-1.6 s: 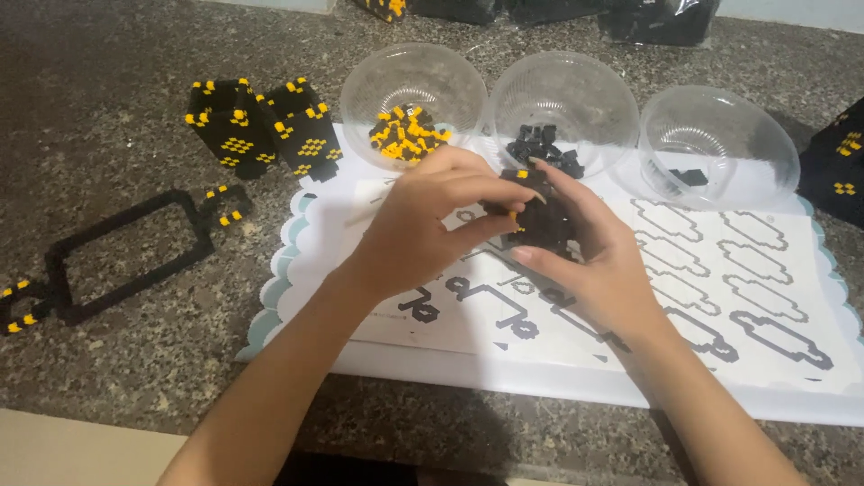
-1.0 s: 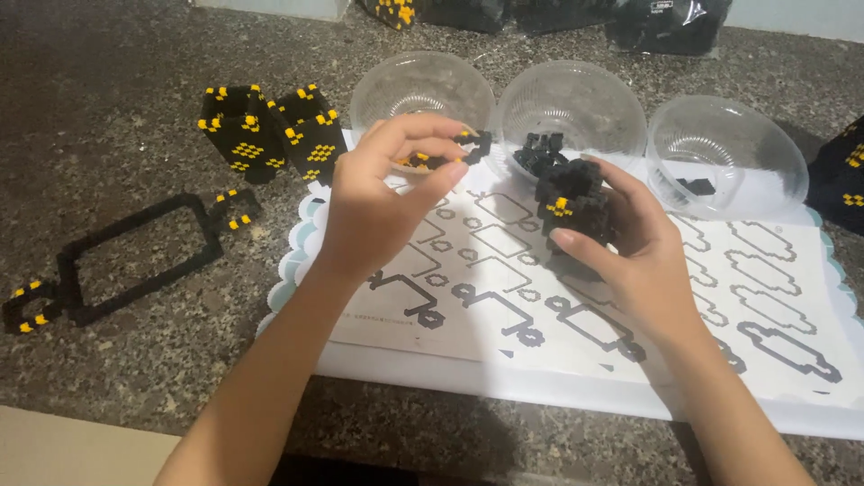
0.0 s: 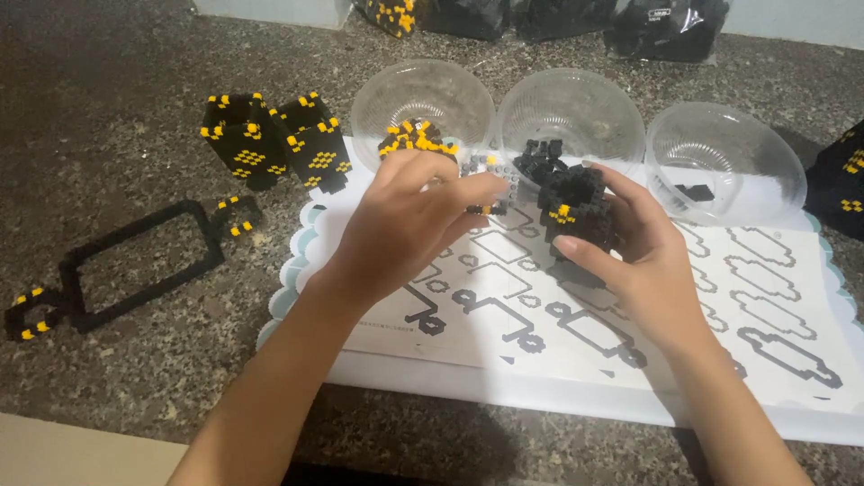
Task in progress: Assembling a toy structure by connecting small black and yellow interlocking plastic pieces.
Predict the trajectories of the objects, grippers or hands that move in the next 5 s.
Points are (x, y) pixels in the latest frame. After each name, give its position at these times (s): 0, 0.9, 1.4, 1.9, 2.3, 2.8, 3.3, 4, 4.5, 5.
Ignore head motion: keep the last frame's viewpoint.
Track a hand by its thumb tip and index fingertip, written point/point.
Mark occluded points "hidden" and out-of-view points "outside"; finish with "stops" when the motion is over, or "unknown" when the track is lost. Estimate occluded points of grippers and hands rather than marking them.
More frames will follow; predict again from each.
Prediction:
black block cup with yellow accents: (581, 224) (576, 227) (576, 227) (575, 227) (571, 227) (566, 230) (569, 228) (568, 229) stops
small black and yellow block ring: (483, 185) (482, 184) (480, 184) (480, 184) (477, 181) (471, 178) (469, 173) stops
left hand: (483, 209)/(492, 188) (481, 203)/(488, 181) (481, 204)/(485, 183) (481, 205)/(488, 183) (477, 201)/(485, 183) (467, 195)/(476, 183) (461, 191)/(472, 182) (456, 187)/(469, 181) (473, 199)/(481, 191) (469, 198)/(475, 187)
right hand: (562, 243)/(587, 169) (560, 248)/(583, 175) (559, 248)/(583, 176) (558, 249)/(583, 177) (557, 249)/(580, 178) (550, 250)/(576, 179) (555, 249)/(578, 178) (552, 249)/(576, 178) (550, 251)/(574, 179) (547, 254)/(570, 180)

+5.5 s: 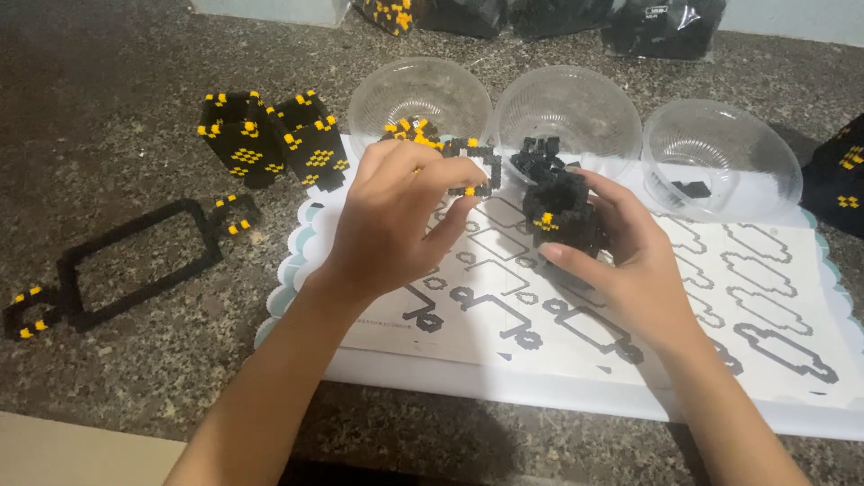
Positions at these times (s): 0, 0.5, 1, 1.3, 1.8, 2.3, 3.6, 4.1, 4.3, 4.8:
small black and yellow block ring: (470, 167) (470, 166) (474, 168) (474, 171) (465, 165) (469, 165) (476, 164) (488, 171) (485, 176) (478, 170)
left hand: (467, 193)/(473, 179) (466, 191)/(471, 180) (467, 193)/(472, 184) (470, 194)/(475, 185) (462, 188)/(464, 175) (467, 192)/(467, 178) (471, 195)/(474, 181) (480, 202)/(485, 186) (486, 203)/(484, 190) (473, 197)/(494, 185)
right hand: (546, 250)/(572, 176) (541, 252)/(563, 178) (543, 248)/(565, 181) (553, 237)/(579, 174) (554, 235)/(568, 181) (556, 235)/(567, 210) (553, 241)/(580, 217) stops

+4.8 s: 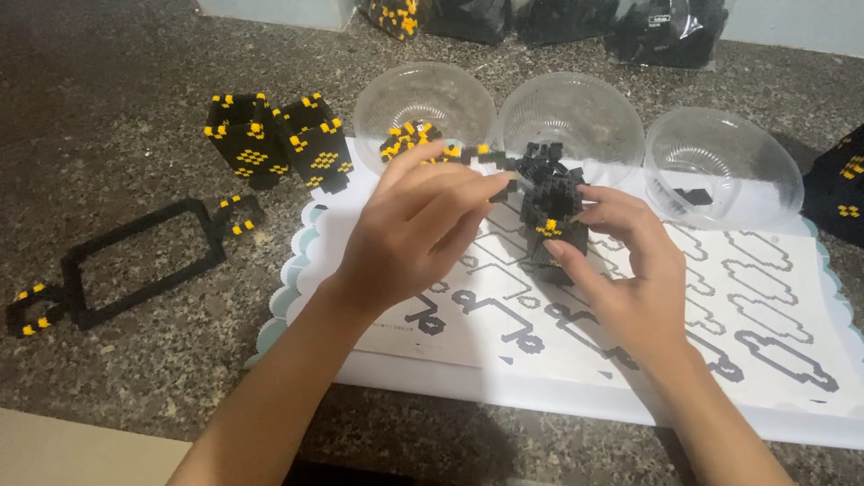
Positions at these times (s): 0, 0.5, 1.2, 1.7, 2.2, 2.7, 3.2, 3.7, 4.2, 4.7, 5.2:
left hand: (480, 201)/(502, 189) (489, 208)/(506, 185) (473, 200)/(500, 188) (477, 201)/(502, 189) (470, 201)/(492, 188) (472, 201)/(490, 194) (470, 202)/(488, 192) (474, 200)/(495, 193) (493, 220)/(508, 202) (496, 219)/(503, 202) (476, 204)/(486, 191)

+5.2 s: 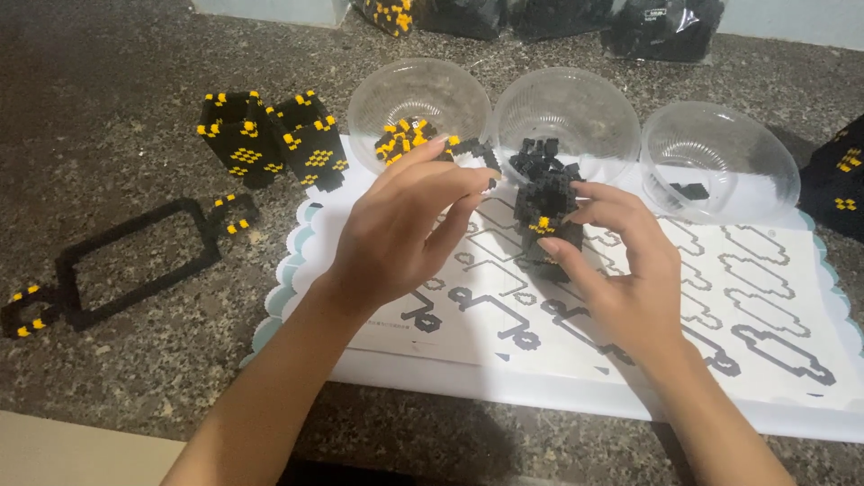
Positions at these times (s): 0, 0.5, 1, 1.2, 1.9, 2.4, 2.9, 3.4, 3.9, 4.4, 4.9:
small black and yellow block ring: (468, 165) (469, 164) (469, 164) (468, 164) (467, 164) (465, 161) (459, 157) (459, 158) (450, 151) (441, 164) (417, 234)
left hand: (469, 200)/(479, 187) (468, 198)/(480, 187) (468, 198)/(477, 185) (468, 198)/(477, 185) (467, 196)/(476, 184) (464, 193)/(478, 184) (460, 190)/(472, 179) (458, 188)/(470, 181) (453, 178)/(461, 169) (444, 181)/(463, 170) (411, 255)/(437, 246)
right hand: (550, 241)/(571, 224) (551, 241)/(571, 225) (551, 241)/(572, 223) (551, 241)/(587, 207) (552, 238)/(573, 224) (553, 239)/(572, 223) (553, 238)/(572, 222) (553, 240)/(571, 224) (561, 241)/(581, 226) (561, 249)/(581, 233) (562, 245)/(559, 233)

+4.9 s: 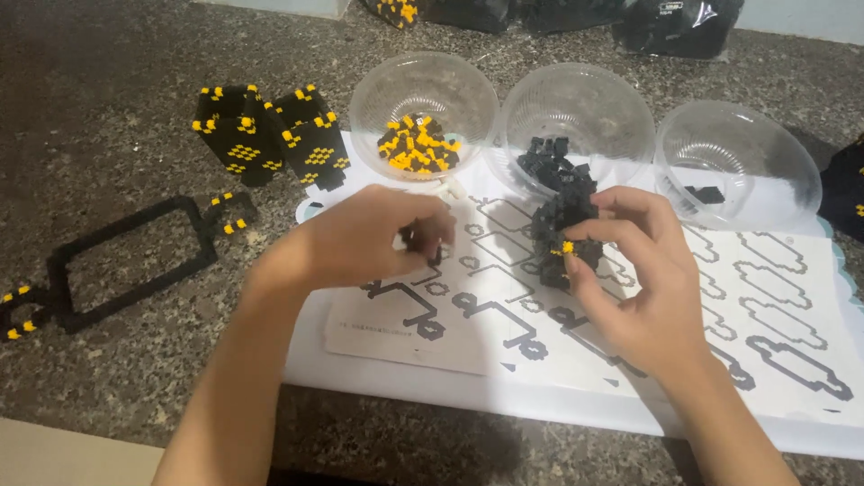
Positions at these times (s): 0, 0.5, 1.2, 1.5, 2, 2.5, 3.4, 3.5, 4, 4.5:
black block cup with yellow accents: (567, 238) (569, 236) (557, 248) (552, 253) (548, 256) (537, 268) (608, 242) (610, 241) (617, 233) (562, 255)
small black and yellow block ring: (420, 239) (398, 265) stops
left hand: (413, 260)/(441, 252) (422, 261)/(443, 229) (510, 247)/(545, 204) (510, 250)/(547, 216) (516, 273)/(549, 231) (524, 292)/(541, 249) (457, 194)/(460, 195) (444, 210)/(443, 218) (425, 200)/(418, 218) (503, 225)/(516, 203)
right hand: (574, 254)/(570, 241) (542, 274)/(572, 233) (531, 292)/(588, 204) (524, 292)/(576, 207) (521, 290)/(562, 209) (501, 302)/(526, 208) (576, 235)/(597, 206) (587, 229)/(600, 200) (599, 219)/(605, 197) (506, 292)/(549, 220)

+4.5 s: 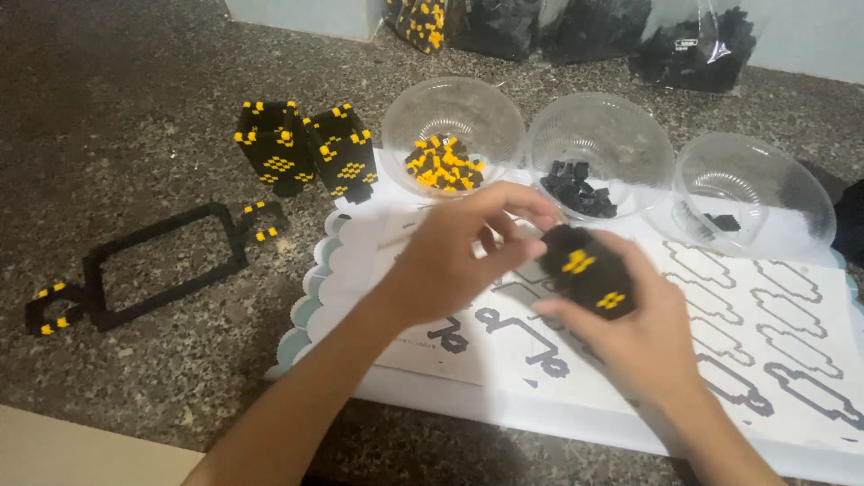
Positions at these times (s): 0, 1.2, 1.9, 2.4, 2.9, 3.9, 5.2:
black block cup with yellow accents: (589, 274) (559, 290) (569, 281) (585, 279) (582, 284) (579, 290) (564, 291)
left hand: (537, 242)/(550, 223) (527, 278)/(552, 255) (557, 280)/(548, 225) (555, 279)/(562, 212) (552, 278)/(577, 221) (542, 274)/(572, 233) (531, 282)/(565, 250)
right hand: (534, 308)/(576, 240) (515, 321)/(555, 249) (530, 314)/(584, 253) (545, 305)/(569, 231) (566, 300)/(581, 236) (551, 292)/(570, 237) (543, 308)/(565, 242)

